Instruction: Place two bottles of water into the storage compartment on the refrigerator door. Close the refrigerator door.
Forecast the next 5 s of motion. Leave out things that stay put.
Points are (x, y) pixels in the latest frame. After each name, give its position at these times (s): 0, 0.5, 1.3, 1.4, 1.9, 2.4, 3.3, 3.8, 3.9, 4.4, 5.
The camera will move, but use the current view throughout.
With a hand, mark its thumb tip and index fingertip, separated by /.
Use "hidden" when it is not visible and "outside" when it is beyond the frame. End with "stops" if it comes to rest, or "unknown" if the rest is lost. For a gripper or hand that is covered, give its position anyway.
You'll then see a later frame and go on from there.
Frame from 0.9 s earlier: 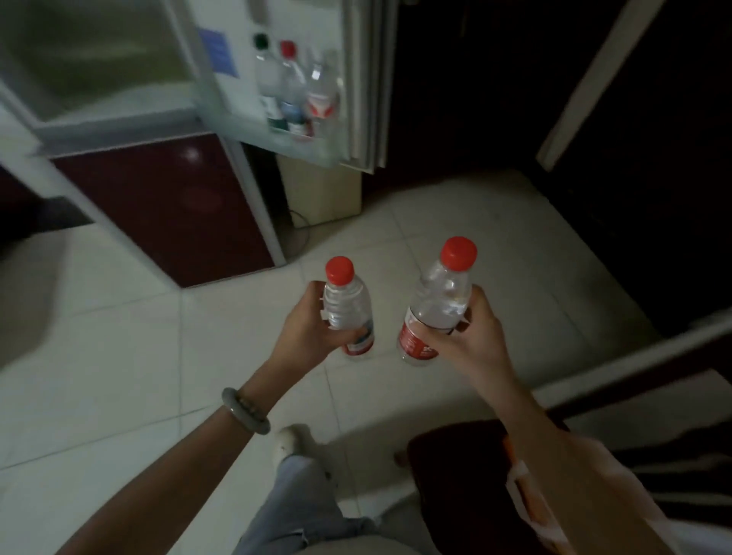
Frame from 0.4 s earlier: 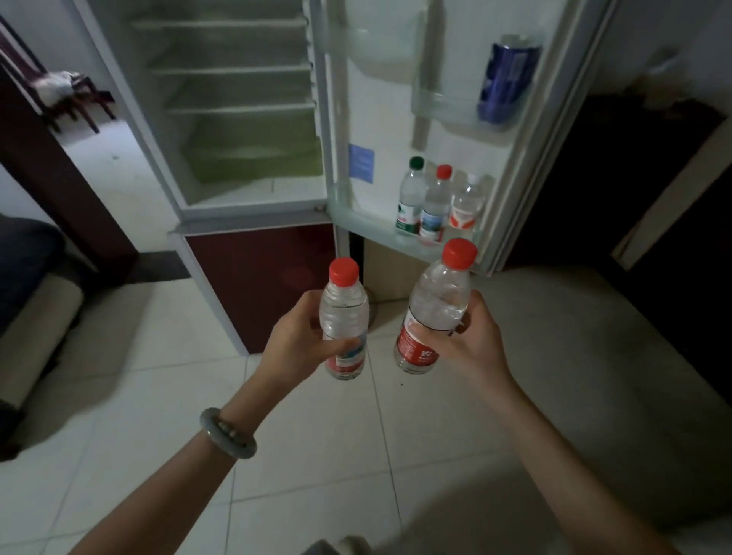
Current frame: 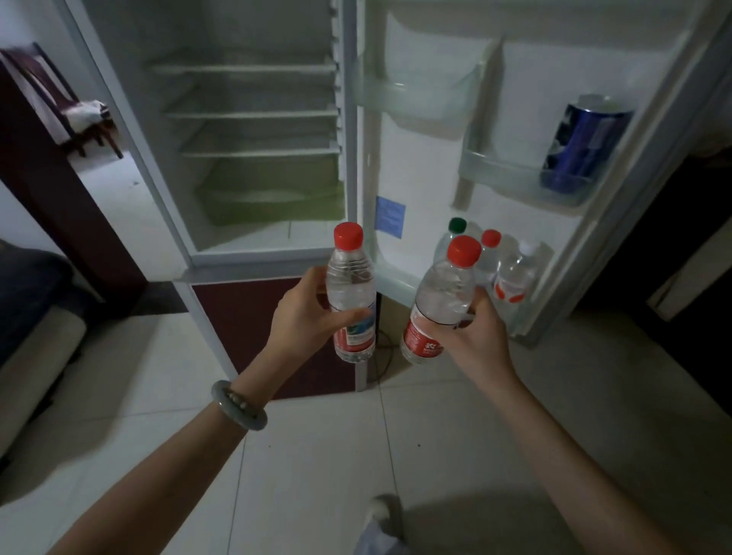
red-capped water bottle with blue and red label: (351, 294) (371, 227) (399, 254) (400, 253) (397, 244) (371, 241) (371, 241) (371, 241) (371, 241) hidden hidden
red-capped water bottle with red and white label: (440, 301) (420, 223) (415, 241) (416, 241) (409, 245) (409, 245) (409, 245) (409, 245) (409, 245) hidden hidden
maroon refrigerator door with white inner shelves: (486, 160) (486, 160) (486, 160) (486, 160) (486, 160) (470, 162) (464, 178) (424, 226) (403, 234) (218, 215) (192, 125)
left hand: (369, 310)/(343, 274) (380, 222)/(364, 198) (395, 236)/(388, 222) (394, 237)/(390, 222) (394, 232)/(389, 208) (474, 329)/(490, 305) (460, 369)/(476, 346) (337, 401)/(351, 384) (315, 400)/(326, 380) (173, 379)/(178, 337) (115, 254)/(91, 228)
right hand: (416, 320)/(445, 283) (401, 236)/(425, 215) (397, 240)/(414, 242) (398, 240)/(413, 242) (408, 238)/(427, 225) (495, 300)/(523, 281) (532, 379)/(564, 350) (431, 415)/(491, 379) (404, 434)/(457, 382) (228, 402)/(253, 338) (169, 262)/(151, 211)

